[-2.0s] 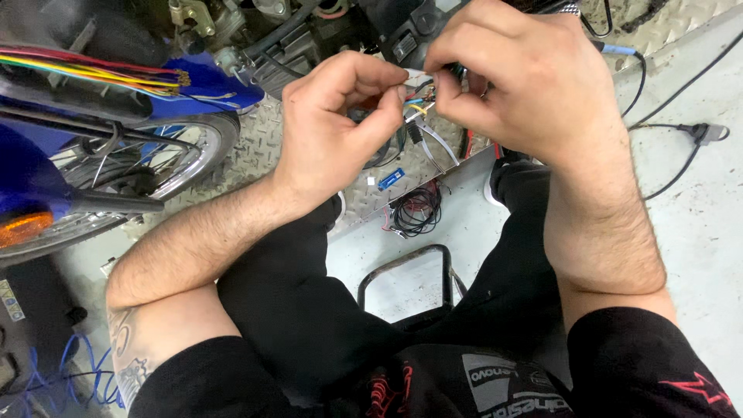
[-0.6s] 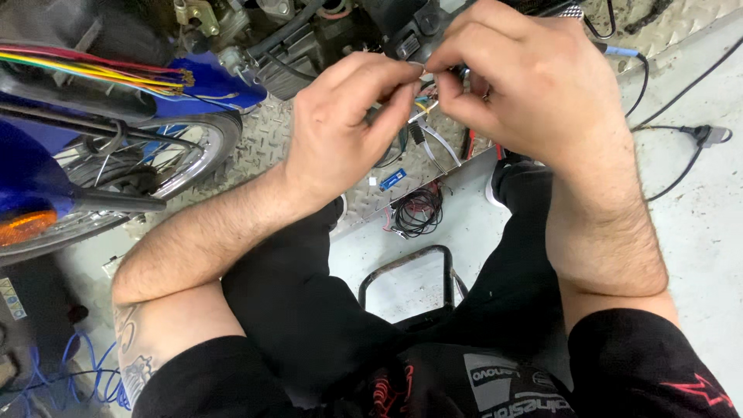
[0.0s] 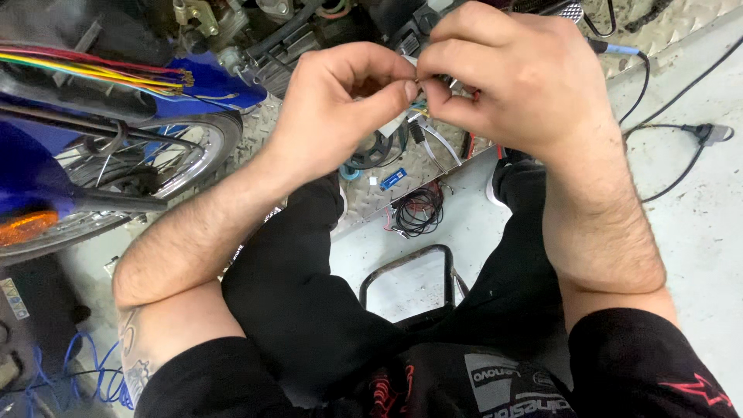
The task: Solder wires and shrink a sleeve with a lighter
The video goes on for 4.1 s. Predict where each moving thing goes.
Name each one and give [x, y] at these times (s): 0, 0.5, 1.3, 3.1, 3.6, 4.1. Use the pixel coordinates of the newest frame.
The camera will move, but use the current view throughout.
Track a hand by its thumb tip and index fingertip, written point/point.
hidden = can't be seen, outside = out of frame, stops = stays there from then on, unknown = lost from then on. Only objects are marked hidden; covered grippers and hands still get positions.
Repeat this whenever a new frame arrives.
colored wire bundle with white connector: [418, 104] [418, 106] [419, 105] [489, 65] [487, 60] [472, 77]
left hand: [409, 85]/[413, 85] [416, 87]/[418, 90] [416, 98]/[413, 57] [476, 74]/[484, 37] [475, 66]/[484, 41] [431, 72]/[415, 93]

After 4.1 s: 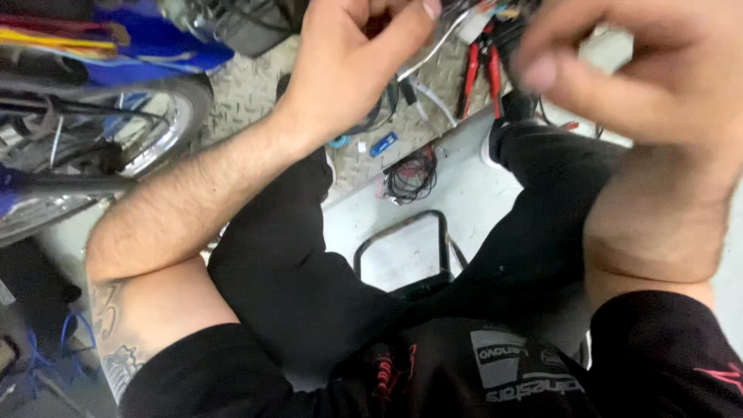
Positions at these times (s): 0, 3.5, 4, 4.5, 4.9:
colored wire bundle with white connector: [474, 16] hidden outside stops
teal spool of solder wire: [339, 140] [339, 140] [339, 140] [449, 177] [521, 200]
left hand: [427, 8]/[406, 38] [428, 196]/[421, 188] [448, 174]/[449, 173] [453, 174]/[454, 177] [483, 208]/[460, 200]

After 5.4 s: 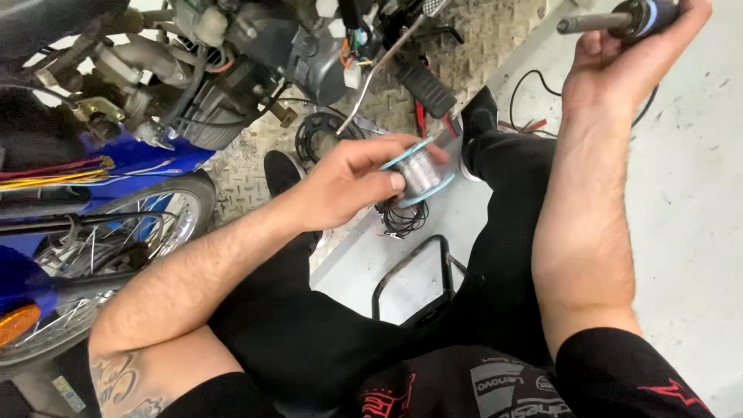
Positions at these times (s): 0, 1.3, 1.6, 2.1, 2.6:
black and blue soldering iron: [633, 17] [609, 41] [610, 40] [619, 36] [613, 39]
teal spool of solder wire: [418, 172] [370, 339] [347, 363] [324, 349] [303, 335]
left hand: [405, 179]/[442, 158] [314, 369]/[392, 377] [355, 403]/[418, 377] [351, 373]/[349, 362] [313, 370]/[353, 388]
right hand: outside/[651, 12] [630, 32]/[625, 40] [638, 27]/[629, 30] [658, 19]/[642, 24] [663, 17]/[633, 18]

